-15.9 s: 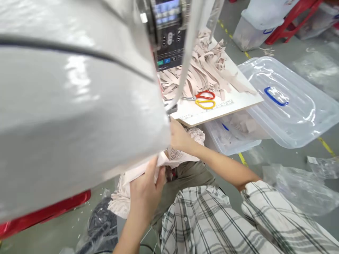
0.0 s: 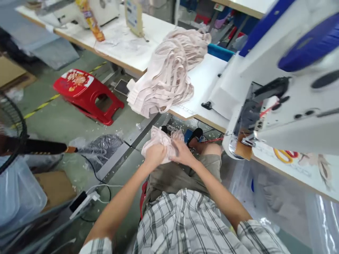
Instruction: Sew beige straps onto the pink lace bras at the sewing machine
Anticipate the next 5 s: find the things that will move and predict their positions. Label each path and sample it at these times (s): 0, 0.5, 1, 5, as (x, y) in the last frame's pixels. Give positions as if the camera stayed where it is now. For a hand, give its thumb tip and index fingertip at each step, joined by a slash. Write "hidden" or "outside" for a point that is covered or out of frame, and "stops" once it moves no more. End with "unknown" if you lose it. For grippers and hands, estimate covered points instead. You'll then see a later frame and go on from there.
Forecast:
pink lace bra: (165, 145) (276, 229) (262, 187) (286, 194)
stack of pink lace bras: (162, 145) (186, 147) stops
left hand: (166, 148)/(164, 155) (255, 176)/(236, 178) (256, 172)/(254, 172) (255, 151)/(249, 150)
right hand: (164, 155)/(168, 140) (300, 220)/(306, 224) outside unknown

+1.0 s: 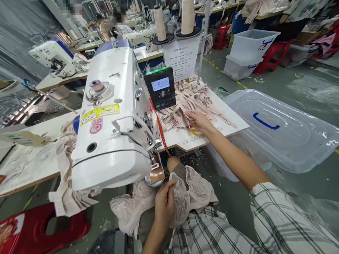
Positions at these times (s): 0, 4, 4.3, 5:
pink lace bra: (185, 192) (185, 195) (174, 196) (163, 184)
left hand: (173, 186)/(177, 183) (152, 180)/(157, 176) (152, 180)/(157, 176) (145, 186)/(149, 181)

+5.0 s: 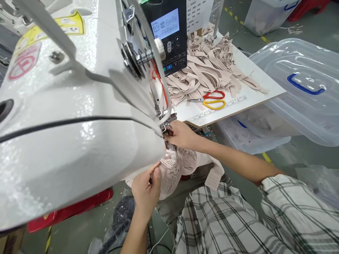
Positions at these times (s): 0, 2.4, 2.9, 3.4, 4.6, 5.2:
pink lace bra: (177, 166) (179, 165) (175, 175) (172, 172) (192, 183) (192, 198)
beige strap: hidden hidden hidden hidden (210, 163) (176, 183)
left hand: (156, 168)/(160, 163) (153, 168)/(149, 158) (152, 164)/(157, 174) (155, 164)/(154, 178) (147, 180)/(148, 170) (174, 186)/(178, 188)

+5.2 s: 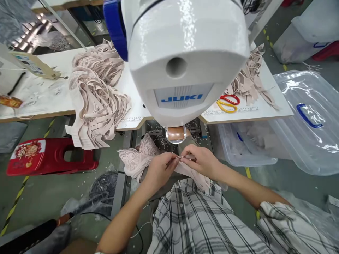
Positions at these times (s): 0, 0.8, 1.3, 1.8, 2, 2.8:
pink lace bra: (191, 173) (270, 171) (192, 158) (199, 151) (198, 153) (196, 151)
beige strap: (179, 158) outside (180, 159) (178, 159) (177, 158) (179, 152)
left hand: (177, 159)/(179, 163) (279, 174)/(266, 169) (177, 158)/(180, 160) (172, 159)/(177, 161) (171, 159)/(174, 163) (177, 149)/(178, 149)

